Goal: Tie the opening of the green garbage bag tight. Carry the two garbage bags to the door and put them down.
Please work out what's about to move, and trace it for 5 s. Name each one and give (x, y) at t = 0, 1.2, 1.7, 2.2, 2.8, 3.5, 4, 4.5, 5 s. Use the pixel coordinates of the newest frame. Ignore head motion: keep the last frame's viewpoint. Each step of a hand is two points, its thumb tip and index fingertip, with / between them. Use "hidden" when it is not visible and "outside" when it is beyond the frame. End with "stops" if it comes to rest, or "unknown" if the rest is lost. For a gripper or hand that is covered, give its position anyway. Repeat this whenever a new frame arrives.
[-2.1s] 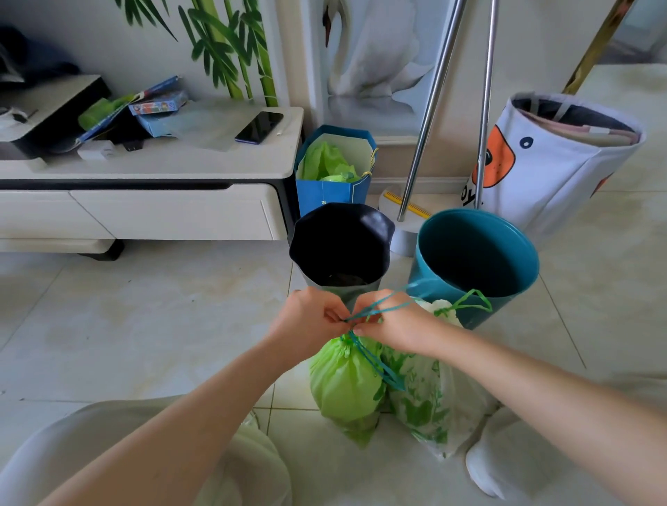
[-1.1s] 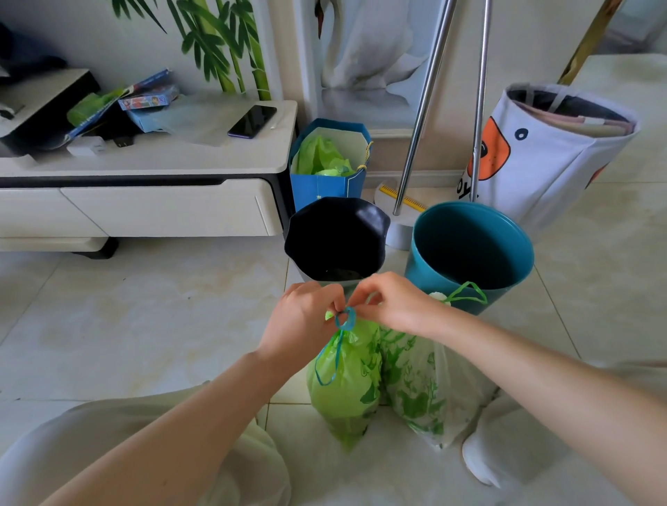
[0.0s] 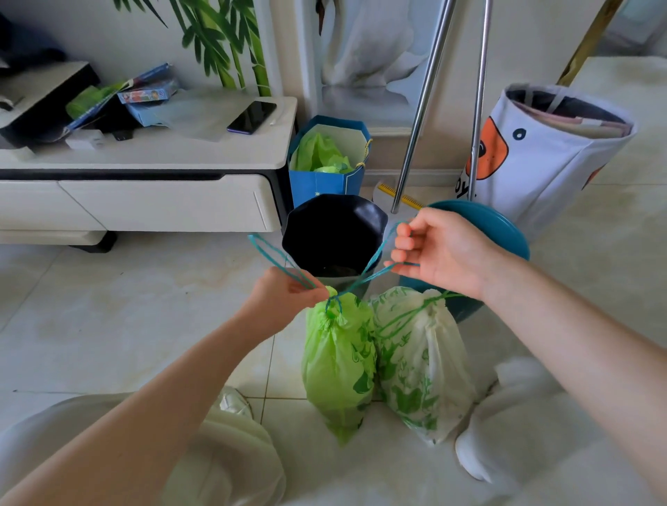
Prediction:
green garbage bag: (339, 365) (337, 372) (341, 356) (341, 358) (345, 358) (338, 358) (334, 365) (358, 395) (523, 435)
white garbage bag with green print: (422, 362) (422, 362) (422, 362) (425, 362) (426, 364) (426, 378) (422, 380) (473, 420) outside
left hand: (325, 295)/(325, 296) (309, 248)/(312, 260) (330, 210)/(359, 209) (336, 213)/(360, 217) (351, 218)/(372, 220) (351, 222)/(365, 225) (349, 230)/(363, 238) (400, 240)/(404, 263) outside
right hand: (405, 229)/(407, 233) (379, 229)/(364, 247) (359, 250)/(346, 263) (470, 282)/(454, 281) (466, 269)/(459, 281) (405, 316)/(405, 312) (397, 303)/(402, 310) (520, 255)/(536, 277) outside

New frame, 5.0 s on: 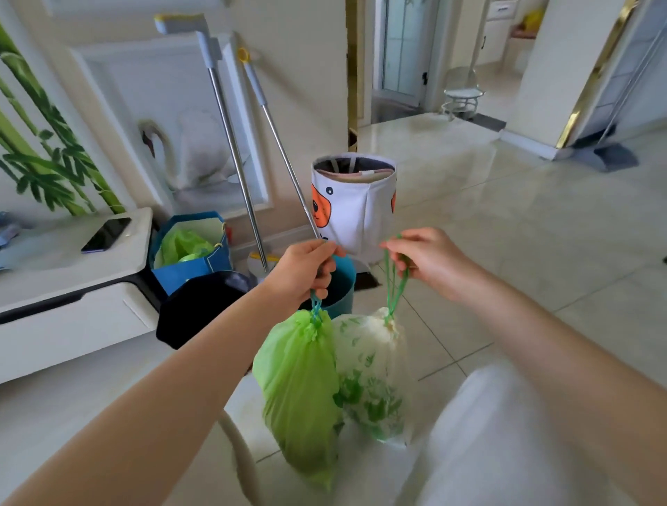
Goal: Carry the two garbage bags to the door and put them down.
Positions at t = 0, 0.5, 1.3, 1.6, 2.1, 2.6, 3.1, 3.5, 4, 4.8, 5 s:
green garbage bag: (298, 388) (440, 288) (641, 13) outside outside hidden hidden hidden hidden hidden hidden
white garbage bag with green print: (371, 373) (484, 287) (659, 74) outside outside hidden hidden hidden hidden hidden hidden
left hand: (333, 245)/(344, 258) (451, 198)/(456, 211) outside outside outside unknown
right hand: (383, 246)/(385, 257) (475, 202)/(478, 213) outside outside unknown

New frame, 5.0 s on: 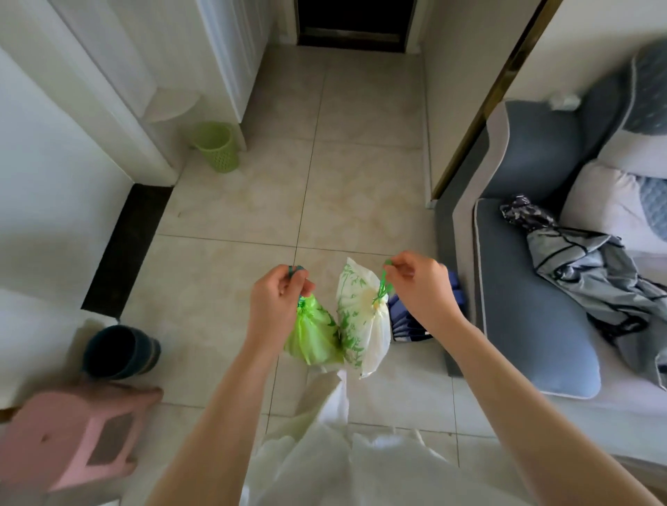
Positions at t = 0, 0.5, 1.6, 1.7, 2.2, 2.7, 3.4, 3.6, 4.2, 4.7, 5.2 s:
green garbage bag: (314, 334) (307, 156) outside outside outside outside outside outside outside outside outside
white garbage bag with green print: (364, 318) (350, 153) outside outside outside outside outside outside outside outside outside
left hand: (300, 273)/(305, 281) (299, 111)/(304, 122) outside outside outside outside outside outside outside outside outside
right hand: (390, 266)/(389, 271) (372, 116)/(371, 119) outside outside outside outside outside outside outside outside outside

